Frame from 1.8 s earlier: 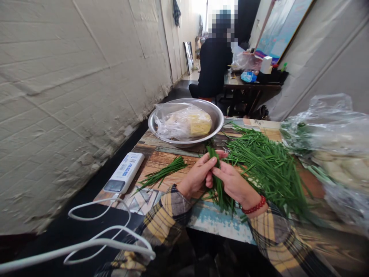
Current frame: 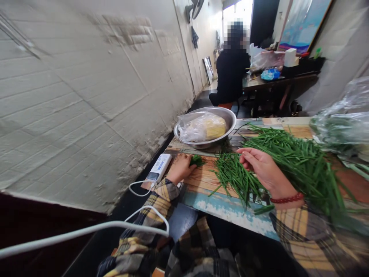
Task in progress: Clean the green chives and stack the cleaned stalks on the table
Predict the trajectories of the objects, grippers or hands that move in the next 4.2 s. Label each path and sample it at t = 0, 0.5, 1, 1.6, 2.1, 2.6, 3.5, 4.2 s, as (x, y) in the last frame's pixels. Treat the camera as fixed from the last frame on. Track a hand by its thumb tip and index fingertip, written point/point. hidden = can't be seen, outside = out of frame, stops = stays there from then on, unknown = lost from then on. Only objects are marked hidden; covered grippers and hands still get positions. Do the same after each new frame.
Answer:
small bundle of aligned chive stalks: hidden hidden hidden hidden (240, 150) (238, 158) (212, 148) (215, 153)
right hand: (243, 152)/(239, 153) (272, 144)/(266, 143) (279, 146)/(271, 147) (253, 170)/(252, 171) (258, 155)/(257, 156) (249, 166)/(246, 166) (261, 153)/(257, 152) (249, 157)/(246, 157)

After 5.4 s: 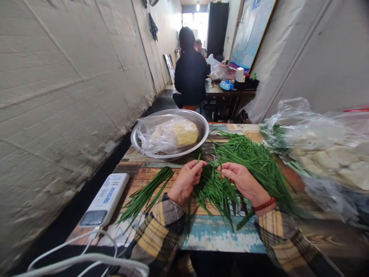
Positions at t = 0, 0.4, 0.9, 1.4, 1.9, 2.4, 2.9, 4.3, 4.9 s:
left hand: (205, 163)/(206, 165) (205, 164)/(208, 167) (200, 161)/(201, 165) (198, 160)/(196, 164) (202, 161)/(202, 167) (197, 158)/(197, 161) (213, 169)/(213, 178) (200, 160)/(200, 164) (200, 162)/(200, 166)
right hand: (221, 171)/(219, 170) (214, 179)/(214, 179) (224, 169)/(224, 170) (230, 164)/(228, 164) (218, 176)/(215, 171) (231, 165)/(230, 166) (218, 172)/(217, 173) (247, 171)/(239, 167) (228, 174)/(228, 176)

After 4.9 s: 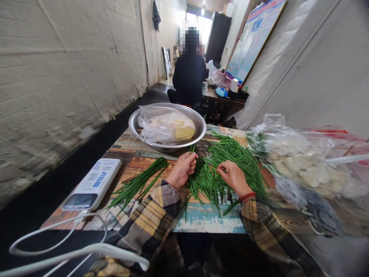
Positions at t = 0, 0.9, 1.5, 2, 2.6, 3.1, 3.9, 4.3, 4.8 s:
small bundle of aligned chive stalks: (190, 164) (190, 164) (189, 166) (190, 166) (192, 172) (194, 168) (191, 165) stops
left hand: (198, 154)/(197, 158) (198, 154)/(199, 157) (198, 154)/(199, 158) (199, 154)/(199, 158) (207, 161)/(205, 165) (198, 155)/(199, 158) stops
right hand: (219, 169)/(219, 171) (220, 175)/(219, 178) (217, 163)/(216, 166) (219, 160)/(216, 165) (204, 167)/(202, 172) (237, 167)/(231, 165) (235, 163)/(233, 165) (231, 166)/(227, 172) (232, 173)/(228, 175)

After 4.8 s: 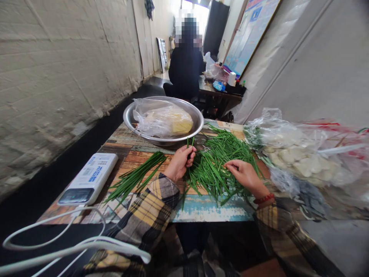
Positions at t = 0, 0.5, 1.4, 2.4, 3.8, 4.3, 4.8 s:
left hand: (195, 148)/(195, 151) (196, 148)/(195, 151) (204, 154)/(205, 156) (197, 146)/(198, 151) (195, 145)/(195, 150) (200, 150)/(204, 154) (201, 150)/(201, 155)
right hand: (229, 166)/(225, 167) (219, 176)/(221, 180) (210, 169)/(209, 169) (230, 176)/(228, 179) (238, 163)/(236, 162) (228, 167)/(226, 166) (211, 182)/(204, 180)

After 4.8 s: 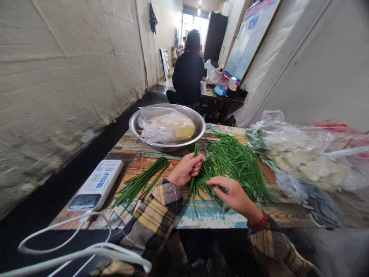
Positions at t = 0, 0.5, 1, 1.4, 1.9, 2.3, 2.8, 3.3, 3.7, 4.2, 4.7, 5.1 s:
small bundle of aligned chive stalks: (194, 169) (191, 165) (191, 165) (191, 164) (189, 163) (190, 163) (190, 163) (191, 163) (191, 163) (191, 163) (193, 163) (195, 163)
left hand: (204, 155)/(204, 160) (197, 151)/(197, 154) (196, 149)/(195, 154) (197, 149)/(196, 154) (194, 149)/(194, 153) (196, 148)/(195, 153) (196, 148)/(195, 153) (196, 149)/(195, 154) (196, 149)/(196, 154) (197, 149)/(196, 154) (199, 149)/(197, 154) (201, 150)/(200, 155)
right hand: (214, 187)/(207, 185) (224, 185)/(219, 176) (231, 179)/(225, 179) (214, 176)/(211, 167) (226, 192)/(221, 187) (216, 197)/(216, 177) (222, 174)/(217, 166) (228, 173)/(226, 167) (237, 183)/(231, 181) (225, 165)/(223, 165) (230, 158)/(226, 157) (238, 156)/(234, 156)

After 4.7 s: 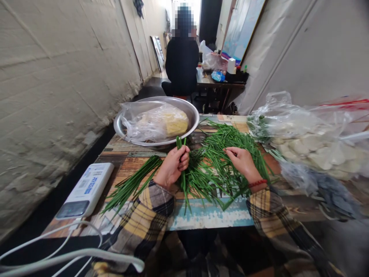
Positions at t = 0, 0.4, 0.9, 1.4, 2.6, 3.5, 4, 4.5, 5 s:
small bundle of aligned chive stalks: (183, 162) (185, 162) (189, 164) (188, 165) (187, 165) (185, 166) (188, 167) (185, 162) (184, 162)
left hand: (188, 146)/(188, 152) (191, 147)/(191, 152) (196, 150)/(196, 156) (196, 151)/(195, 157) (193, 149)/(193, 155) (194, 150)/(195, 155) (199, 154)/(201, 157) (189, 147)/(188, 153) (189, 146)/(191, 151)
right hand: (227, 151)/(223, 150) (236, 149)/(231, 149) (222, 157)/(220, 157) (220, 155)/(216, 148) (223, 157)/(222, 158) (222, 154)/(220, 156) (208, 167)/(205, 168) (233, 150)/(228, 150) (225, 156)/(223, 158)

